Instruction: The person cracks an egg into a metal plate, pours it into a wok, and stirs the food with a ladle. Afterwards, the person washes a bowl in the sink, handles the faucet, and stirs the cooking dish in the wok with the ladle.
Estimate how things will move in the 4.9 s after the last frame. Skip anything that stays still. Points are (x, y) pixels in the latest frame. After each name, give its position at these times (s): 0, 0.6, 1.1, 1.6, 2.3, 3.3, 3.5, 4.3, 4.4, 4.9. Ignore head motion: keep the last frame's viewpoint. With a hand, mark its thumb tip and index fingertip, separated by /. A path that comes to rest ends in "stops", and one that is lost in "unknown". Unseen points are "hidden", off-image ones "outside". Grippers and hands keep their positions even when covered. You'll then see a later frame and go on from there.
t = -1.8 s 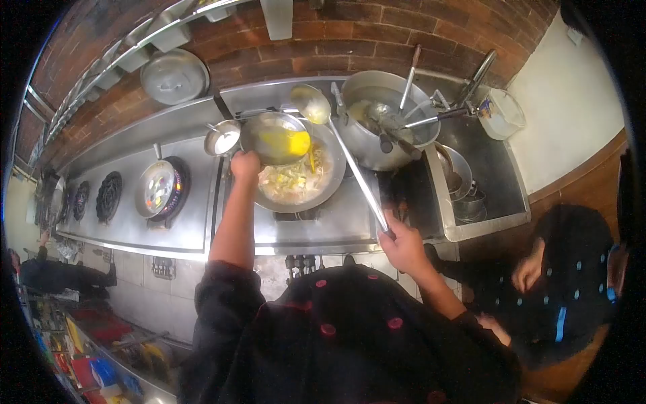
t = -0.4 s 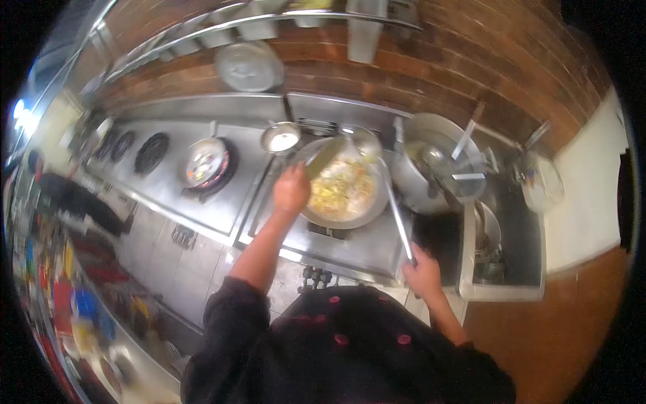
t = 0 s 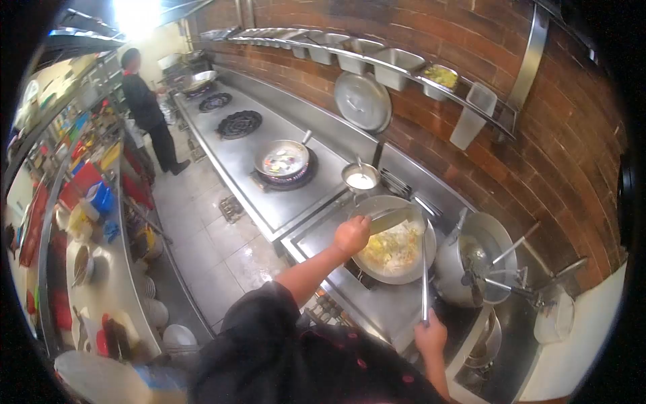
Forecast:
round metal plate: (389, 219) (383, 222) (377, 232) (374, 261) (501, 355) hidden hidden hidden hidden hidden
long metal ladle with wooden handle: (425, 271) (424, 263) (422, 271) (428, 271) (440, 319) (359, 299) (321, 285) (310, 252) (294, 252) (246, 234)
left hand: (365, 226)/(367, 218) (363, 235)/(364, 227) (357, 234)/(359, 229) (343, 270)/(342, 268) (474, 365)/(474, 362) (241, 396)/(240, 392) (223, 377)/(224, 377) (195, 351)/(198, 352) (185, 330)/(188, 330) (176, 270)/(183, 275)
right hand: (422, 324)/(430, 310) (422, 320)/(431, 306) (410, 335)/(423, 321) (421, 343)/(431, 324) (447, 347)/(450, 331) (338, 344)/(335, 336) (313, 325)/(313, 323) (294, 278)/(304, 278) (282, 259)/(294, 253) (205, 266)/(215, 268)

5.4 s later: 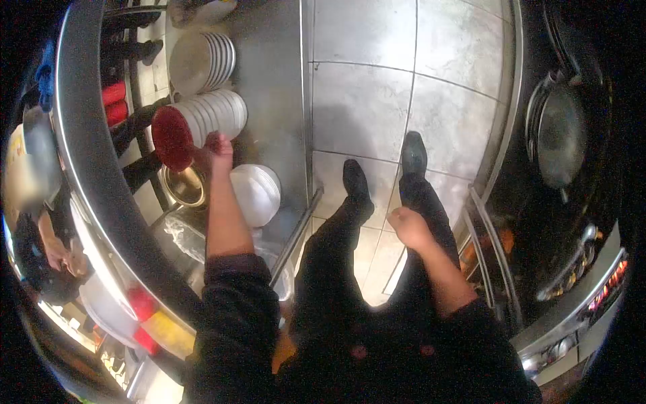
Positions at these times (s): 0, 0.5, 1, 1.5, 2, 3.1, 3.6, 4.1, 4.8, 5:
red dish nested in white bowls: (175, 137) (175, 137) (176, 138) (157, 144) (178, 191) (175, 146) (187, 132) hidden hidden hidden
white ceramic bowl: hidden hidden hidden (191, 128) (190, 130) (329, 22) (495, 94) (510, 253) outside outside
left hand: (189, 144)/(208, 139) (190, 148)/(196, 146) (187, 150)/(192, 148) (179, 158)/(183, 156) (206, 210)/(208, 211) (193, 162)/(197, 162) (214, 136)/(217, 133) (375, 288)/(384, 280) (349, 397)/(350, 386) (337, 398)/(341, 389)
right hand: (388, 217)/(394, 215) (386, 209)/(391, 212) (387, 207)/(392, 211) (376, 202)/(381, 206) (194, 124)/(202, 122) (385, 49)/(391, 58) (514, 147)/(514, 152) (527, 297)/(520, 300) outside outside

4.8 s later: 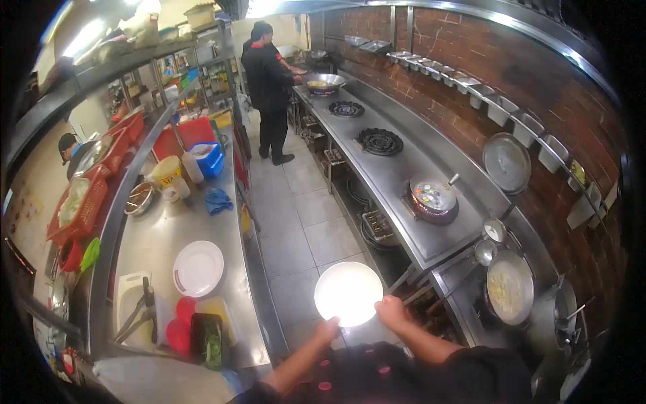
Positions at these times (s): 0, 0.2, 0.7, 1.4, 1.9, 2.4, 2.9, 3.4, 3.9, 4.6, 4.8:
white ceramic bowl: (348, 294) (350, 314) (391, 402) outside outside outside (547, 398) (551, 393) (565, 374) (556, 385) (556, 385)
left hand: (337, 319)/(339, 327) (338, 340)/(340, 342) outside outside outside outside (540, 398)/(532, 402) (557, 379)/(555, 378) (561, 381)/(565, 375) (569, 371)/(561, 373) (567, 375)/(560, 374)
right hand: (378, 307)/(383, 313) (380, 328)/(386, 332) outside outside (566, 377)/(564, 375) (574, 341)/(571, 338) unknown

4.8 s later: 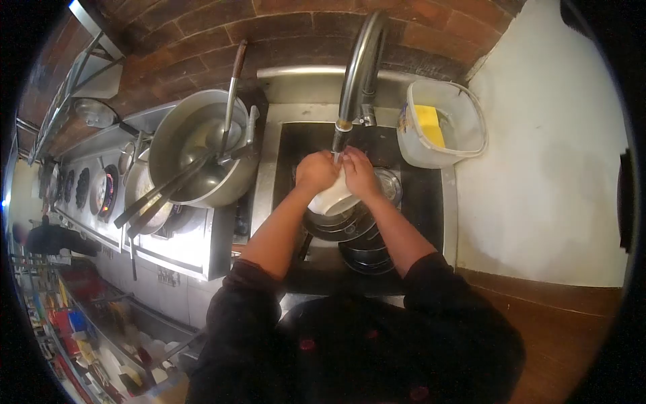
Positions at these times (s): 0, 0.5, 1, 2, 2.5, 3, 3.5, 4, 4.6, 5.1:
white ceramic bowl: (334, 192) (342, 181) (341, 194) (314, 175) (330, 177) (279, 226) (222, 293) (100, 252) (109, 235) (114, 236)
gooseneck faucet with spray head: (361, 63) (361, 63) (361, 63) (361, 63) (361, 63) (361, 63) (361, 63) (361, 63) (361, 63) (377, 64)
left hand: (344, 156)/(329, 167) (353, 228)/(345, 220) (355, 164)/(340, 139) (283, 203)/(275, 172) (294, 209)/(281, 183) (267, 245)/(250, 223) (221, 309)/(224, 302) (116, 264)/(119, 261) (120, 243)/(124, 242) (81, 282)/(81, 280)
right hand: (346, 158)/(346, 152) (373, 177)/(361, 167) (373, 193)/(363, 168) (340, 166)/(335, 158) (349, 178)/(345, 171) (348, 199)/(335, 182) (376, 196)/(373, 189) (336, 151)/(332, 157) (342, 146)/(340, 145) (342, 147)/(343, 140)

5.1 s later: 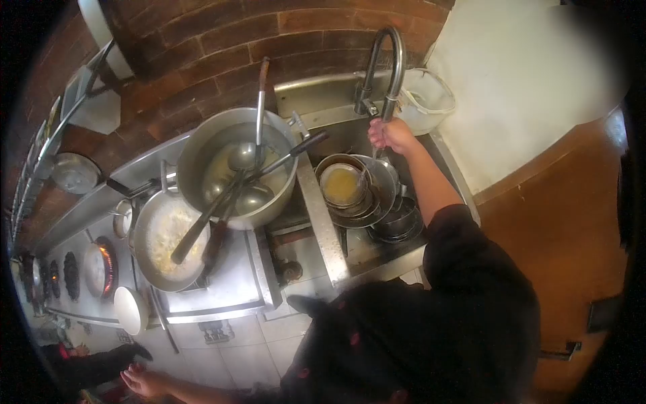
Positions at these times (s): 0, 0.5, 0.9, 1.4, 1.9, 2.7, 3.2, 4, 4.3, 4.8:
gooseneck faucet with spray head: (396, 61) (354, 60) (345, 58) (338, 50) (336, 51) (331, 50) (339, 51) (342, 55) (349, 56) (353, 62)
left hand: (124, 371)/(121, 369) (325, 223)/(313, 216) (399, 109)/(383, 105) (402, 99)/(390, 102) (397, 103)/(389, 107) (400, 102)/(392, 104) (405, 103)/(394, 108) (400, 116)/(394, 113) (402, 122)/(397, 122) (388, 123)/(378, 123)
right hand: (378, 125)/(374, 122) (365, 105)/(364, 109) (390, 123)/(380, 111) (383, 112)/(377, 108) (378, 124)/(376, 122) (373, 125)/(369, 127) (388, 130)/(390, 132) (397, 113)/(399, 114) (384, 97)/(387, 97) (372, 93)/(376, 98)

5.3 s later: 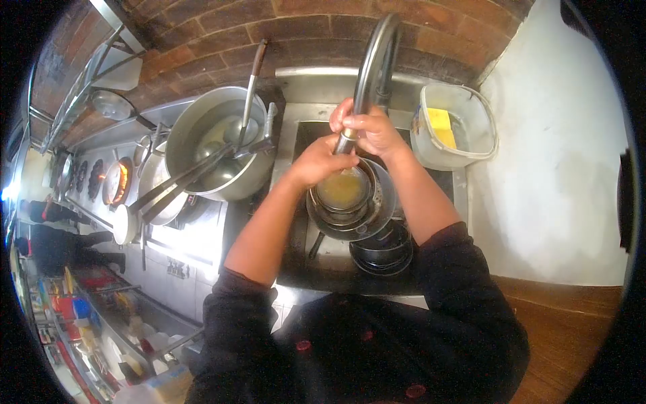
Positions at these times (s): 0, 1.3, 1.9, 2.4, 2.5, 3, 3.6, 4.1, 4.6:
gooseneck faucet with spray head: (376, 58) (366, 53) (363, 51) (364, 54) (365, 55) (366, 53) (380, 72) stops
left hand: (356, 163)/(350, 157) (354, 149)/(345, 144) (370, 124)/(351, 134) (369, 125)/(351, 130) (371, 125)/(355, 131) (375, 126)/(358, 132) (333, 205)/(323, 181) (259, 333)/(255, 328) (209, 362)/(212, 360)
right hand: (344, 118)/(344, 121) (347, 144)/(357, 136) (344, 152)/(347, 150) (344, 157)/(354, 149) (344, 159)/(348, 153) (345, 147)/(349, 141) (378, 198)/(374, 184) (312, 303)/(308, 290) (215, 344)/(221, 334)

